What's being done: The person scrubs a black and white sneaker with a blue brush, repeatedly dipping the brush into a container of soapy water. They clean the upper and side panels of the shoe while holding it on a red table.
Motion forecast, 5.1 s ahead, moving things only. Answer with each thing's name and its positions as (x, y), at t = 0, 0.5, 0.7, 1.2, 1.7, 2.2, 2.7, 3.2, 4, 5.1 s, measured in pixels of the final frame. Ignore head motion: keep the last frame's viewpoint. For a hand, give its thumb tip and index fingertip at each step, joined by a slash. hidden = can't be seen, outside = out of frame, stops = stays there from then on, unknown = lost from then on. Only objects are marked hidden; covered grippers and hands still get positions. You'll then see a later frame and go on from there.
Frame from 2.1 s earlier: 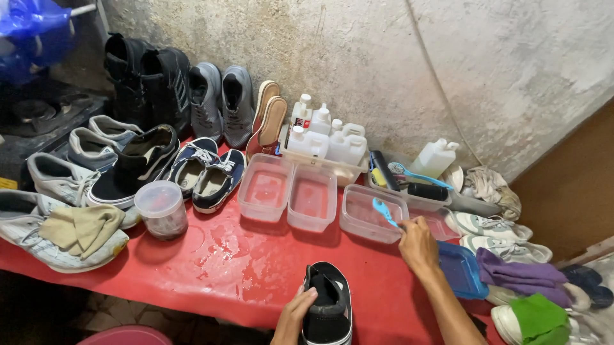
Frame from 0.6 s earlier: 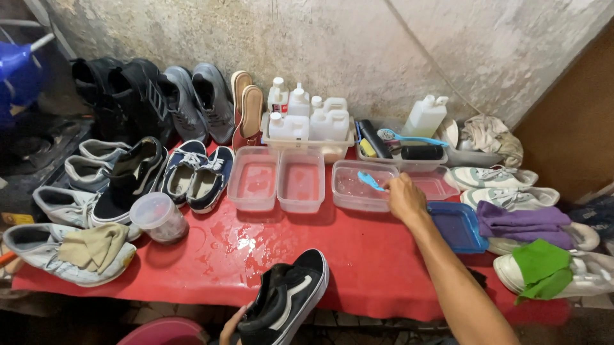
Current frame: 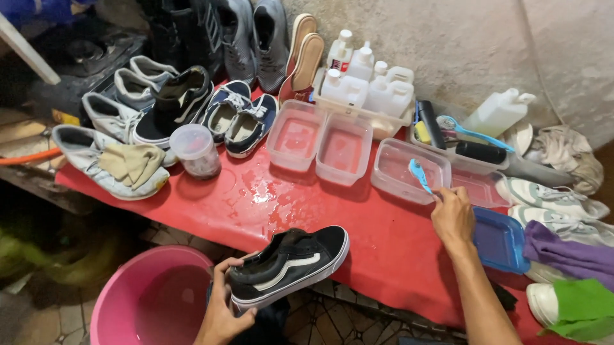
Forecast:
black and white sneaker: (286, 266) (285, 262) (286, 261) (290, 266) (301, 271) (358, 256) (380, 262) (381, 262) (381, 278) (380, 283)
blue scrub brush: (431, 192) (443, 179) (433, 184) (430, 203) (443, 248) (507, 263) (513, 260) (512, 251) (461, 302) (483, 321)
left hand: (254, 309)/(243, 263) (254, 305)/(240, 259) (259, 305)/(244, 256) (268, 310)/(255, 254) (278, 318)/(266, 263) (357, 294)/(338, 229) (411, 315)/(374, 236) (406, 294)/(374, 229) (410, 313)/(388, 252) (419, 321)/(412, 270)
right hand: (439, 196)/(434, 187) (449, 194)/(444, 185) (442, 197)/(438, 189) (435, 207)/(431, 192) (450, 248)/(451, 240) (506, 261)/(519, 249) (509, 256)/(501, 242) (512, 253)/(509, 238) (458, 313)/(429, 284) (426, 313)/(431, 288)

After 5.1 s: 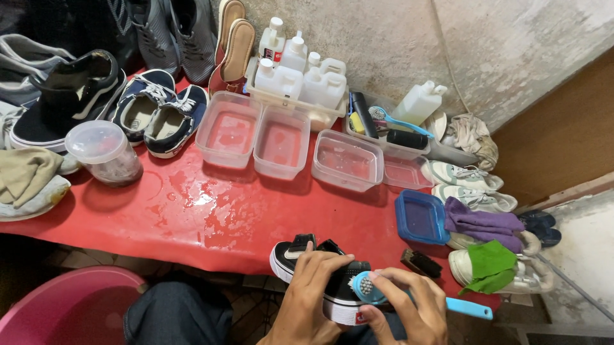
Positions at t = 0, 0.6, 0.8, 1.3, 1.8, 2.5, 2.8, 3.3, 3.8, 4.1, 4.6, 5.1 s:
black and white sneaker: (323, 278) (317, 283) (317, 282) (319, 283) (316, 285) (310, 295) (310, 295) (311, 292) (297, 274) (293, 279) stops
blue scrub brush: (417, 299) (401, 300) (388, 294) (387, 300) (382, 304) (370, 296) (372, 305) (402, 304) (429, 297) (429, 296) (426, 301) (410, 307)
left hand: (363, 309)/(353, 260) (330, 311)/(320, 268) (332, 332)/(315, 272) (315, 319)/(314, 282) (309, 320)/(311, 281) (305, 341)/(293, 296) (315, 336)/(299, 289) (347, 325)/(330, 276) (341, 306)/(351, 266) (342, 305)/(350, 270) (338, 309)/(349, 271) (335, 308)/(344, 269)
right hand: (368, 301)/(372, 275) (337, 307)/(348, 288) (334, 321)/(341, 297) (335, 319)/(347, 298) (330, 324)/(343, 306) (339, 330)/(345, 309) (338, 334)/(347, 314) (344, 321)/(357, 305) (356, 300)/(370, 290) (356, 300)/(369, 289) (352, 304)/(366, 295) (345, 320)/(357, 308)

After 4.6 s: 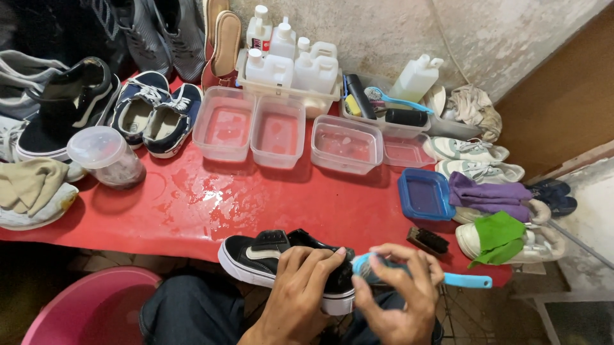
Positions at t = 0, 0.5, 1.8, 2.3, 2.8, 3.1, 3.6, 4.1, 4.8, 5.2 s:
black and white sneaker: (285, 265) (286, 266) (325, 265) (322, 269) (317, 266) (314, 271) (302, 278) (303, 271) (317, 262) (320, 264)
blue scrub brush: (419, 274) (404, 282) (414, 271) (399, 279) (396, 282) (382, 281) (360, 279) (359, 277) (376, 266) (379, 271)
left hand: (336, 290)/(343, 253) (333, 289)/(338, 251) (324, 288)/(327, 252) (350, 305)/(335, 249) (353, 304)/(335, 255) (338, 308)/(320, 261) (308, 327)/(293, 276) (279, 315)/(291, 273) (306, 280)/(318, 259) (317, 297)/(322, 252)
right hand: (348, 284)/(360, 274) (341, 299)/(352, 287) (360, 272)/(365, 266) (352, 290)/(360, 264) (339, 296)/(351, 278) (342, 307)/(349, 288) (334, 312)/(337, 291) (334, 314)/(337, 294) (352, 288)/(350, 271) (358, 292)/(356, 274)

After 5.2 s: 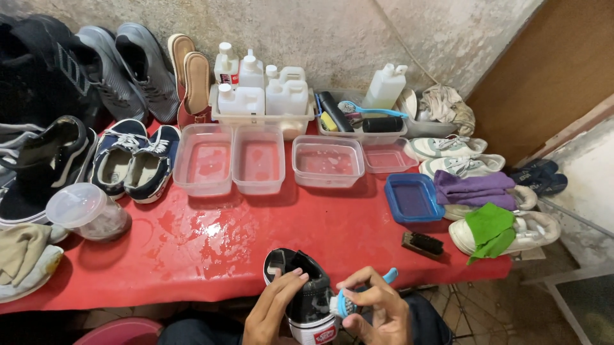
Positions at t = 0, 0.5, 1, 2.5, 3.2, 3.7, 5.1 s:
black and white sneaker: (304, 293) (306, 288) (307, 283) (312, 282) stops
blue scrub brush: (366, 290) (383, 285) (403, 284) (414, 315) (410, 314) (406, 306) (422, 312)
left hand: (303, 329)/(307, 279) (337, 320)/(314, 270) (347, 319)/(333, 271) (353, 317)/(342, 275) (351, 323)/(338, 275) (354, 327)/(341, 279) (345, 324)/(345, 286)
right hand: (346, 315)/(344, 296) (340, 310)/(343, 292) (342, 314)/(351, 296) (345, 323)/(356, 307) (348, 318)/(361, 303) (351, 319)/(364, 300) (336, 332)/(350, 316)

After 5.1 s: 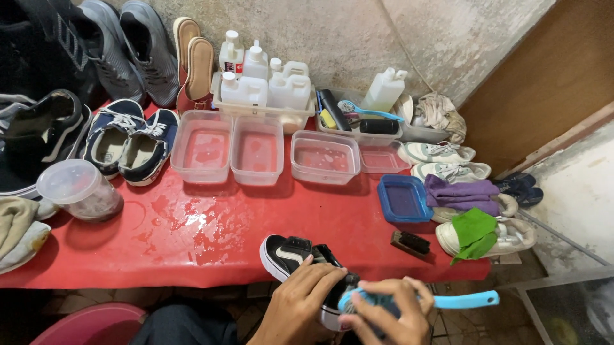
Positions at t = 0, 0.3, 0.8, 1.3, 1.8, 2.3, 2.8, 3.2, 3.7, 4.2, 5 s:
black and white sneaker: (310, 274) (310, 277) (298, 287) (297, 290) (293, 290) (300, 289) (308, 285) (308, 282) (310, 281) (311, 280) (314, 283)
blue scrub brush: (416, 302) (400, 311) (371, 305) (366, 300) (352, 290) (359, 290) (384, 289) (389, 305) (404, 317) (409, 318) (421, 309)
left hand: (340, 312)/(343, 275) (345, 312)/(340, 273) (321, 326)/(311, 284) (303, 339)/(295, 288) (275, 335)/(280, 297) (289, 337)/(292, 289) (331, 325)/(314, 278) (335, 327)/(322, 276) (343, 329)/(333, 277) (345, 326)/(338, 278) (344, 324)/(334, 275)
right hand: (333, 317)/(347, 303) (326, 326)/(341, 310) (318, 335)/(329, 318) (315, 340)/(324, 320) (321, 323)/(323, 305) (328, 321)/(331, 302) (341, 309)/(347, 291) (332, 321)/(345, 303) (327, 327)/(341, 312) (333, 325)/(344, 311) (339, 313)/(354, 298)

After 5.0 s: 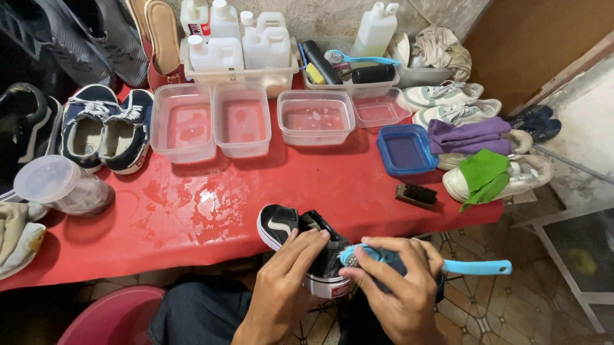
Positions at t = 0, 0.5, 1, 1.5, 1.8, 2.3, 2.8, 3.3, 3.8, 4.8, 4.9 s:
black and white sneaker: (308, 249) (308, 249) (305, 250) (306, 251) (306, 252) (303, 251) (301, 253) (299, 253) (291, 257) (282, 264) (285, 261)
blue scrub brush: (422, 263) (421, 265) (408, 262) (403, 256) (396, 265) (393, 262) (394, 259) (383, 265) (374, 271) (344, 265) (346, 261)
left hand: (344, 285)/(327, 238) (344, 283)/(329, 239) (338, 284)/(323, 241) (340, 283)/(322, 243) (341, 284)/(324, 242) (332, 282)/(314, 240) (329, 285)/(310, 240) (330, 292)/(308, 245) (319, 300)/(294, 254) (292, 314)/(272, 266) (294, 313)/(275, 264)
right hand: (336, 276)/(349, 260) (332, 279)/(344, 263) (331, 286)/(343, 268) (337, 275)/(350, 259) (335, 278)/(347, 261) (336, 272)/(347, 256) (330, 279)/(342, 262) (327, 303)/(336, 281) (312, 313)/(321, 291) (310, 301)/(318, 280) (314, 297)/(321, 277)

